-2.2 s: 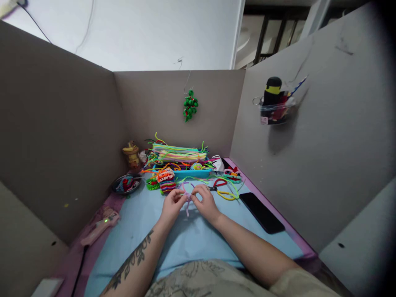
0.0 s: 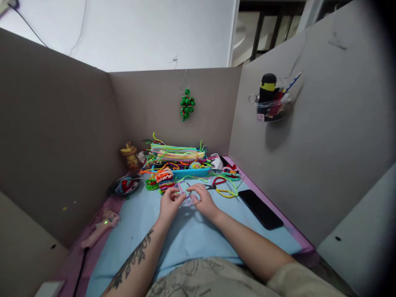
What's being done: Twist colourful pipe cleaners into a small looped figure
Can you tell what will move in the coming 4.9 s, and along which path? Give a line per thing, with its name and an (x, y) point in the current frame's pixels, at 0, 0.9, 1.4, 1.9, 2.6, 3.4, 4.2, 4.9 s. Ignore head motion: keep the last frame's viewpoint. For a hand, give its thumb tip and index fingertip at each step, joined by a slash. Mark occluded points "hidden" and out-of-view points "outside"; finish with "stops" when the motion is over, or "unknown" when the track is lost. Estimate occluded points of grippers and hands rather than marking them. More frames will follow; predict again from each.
purple and pink pipe cleaner figure: (184, 192) (191, 197) (188, 195) stops
left hand: (186, 195)/(179, 192) (192, 204)/(188, 200) (189, 199)/(182, 194) (183, 193)/(180, 189) (189, 196)/(186, 189) (187, 195)/(183, 188) (186, 194)/(178, 182) (187, 195)/(179, 186)
right hand: (192, 197)/(187, 194) (193, 189)/(196, 195) (192, 193)/(190, 190) (193, 189)/(195, 194) (191, 190)/(190, 192) (193, 187)/(193, 188) (200, 185)/(196, 180) (198, 187)/(195, 188)

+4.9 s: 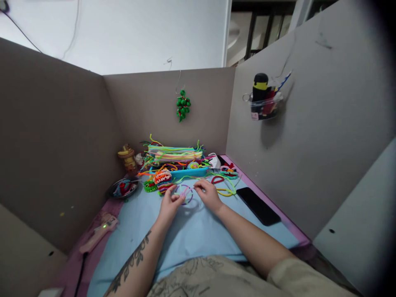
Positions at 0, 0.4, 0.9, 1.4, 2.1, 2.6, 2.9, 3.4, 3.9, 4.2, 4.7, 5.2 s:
left hand: (185, 195)/(178, 187) (186, 197)/(179, 186) (184, 195)/(176, 185) (185, 195)/(177, 185) (183, 194)/(176, 186) (188, 198)/(182, 189) (187, 198)/(181, 188) (183, 194)/(176, 187) (186, 197)/(180, 189) (185, 196)/(181, 191) (185, 197)/(184, 195) (186, 198)/(185, 197)
right hand: (196, 187)/(193, 188) (192, 191)/(192, 191) (188, 201)/(188, 195) (190, 193)/(193, 189) (189, 195)/(191, 200) (187, 196)/(190, 193) (187, 195)/(187, 197) (185, 215)/(190, 221) (190, 194)/(190, 194) stops

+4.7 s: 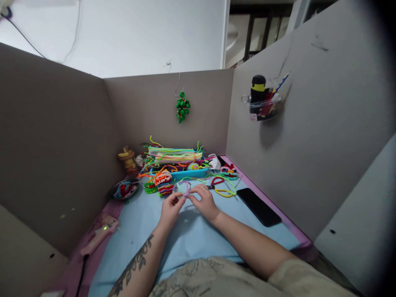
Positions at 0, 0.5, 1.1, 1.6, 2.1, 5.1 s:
left hand: (185, 198)/(184, 196) (187, 199)/(186, 199) (187, 199)/(183, 197) (187, 200)/(183, 197) (180, 193)/(176, 192) (180, 193)/(177, 193)

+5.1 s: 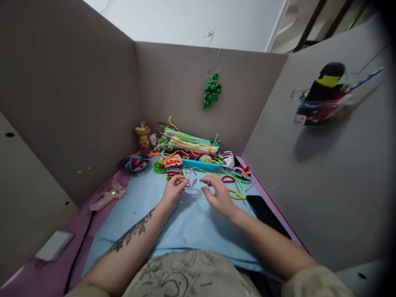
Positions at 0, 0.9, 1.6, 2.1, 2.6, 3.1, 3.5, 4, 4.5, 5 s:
purple and pink pipe cleaner figure: (191, 181) (195, 187) stops
left hand: (188, 180)/(184, 180) (196, 192)/(191, 186) (193, 189)/(190, 181) stops
right hand: (203, 189)/(201, 181) (198, 189)/(198, 188) (202, 183)/(201, 185) (198, 188)/(195, 187) (200, 186)/(198, 187) (208, 183)/(206, 178) (207, 184)/(203, 183) (203, 187)/(201, 187) (201, 190)/(200, 191) (197, 199)/(196, 195)

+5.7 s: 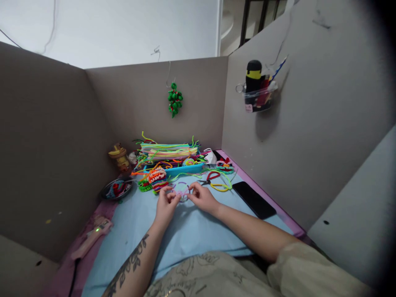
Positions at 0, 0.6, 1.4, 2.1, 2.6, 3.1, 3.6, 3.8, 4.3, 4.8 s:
left hand: (180, 195)/(173, 190) (180, 194)/(173, 190) (178, 192)/(170, 190) (184, 197)/(179, 193) (184, 199)/(180, 194) (178, 193)/(173, 190) (180, 195)/(176, 193) (181, 195)/(177, 193) (181, 195)/(178, 192) (183, 198)/(180, 195)
right hand: (189, 196)/(189, 191) (183, 203)/(182, 197) (184, 212)/(182, 209) (187, 194)/(186, 193) (186, 197)/(186, 198) (185, 207)/(183, 197) (187, 204)/(183, 207) (189, 199)/(185, 202) (187, 195)/(185, 195) (185, 195)/(188, 197)

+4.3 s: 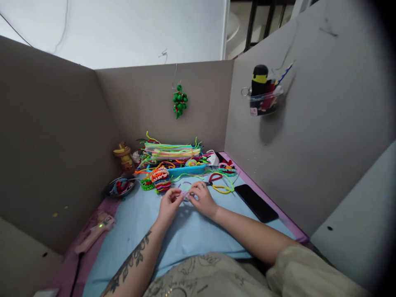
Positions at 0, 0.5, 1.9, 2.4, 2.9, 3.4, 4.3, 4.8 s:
right hand: (189, 195)/(187, 195) (187, 195)/(190, 197) (191, 190)/(192, 193) (188, 193)/(189, 195) (187, 194)/(190, 196) (195, 191)/(190, 186) (192, 194)/(188, 194) (190, 196)/(190, 197)

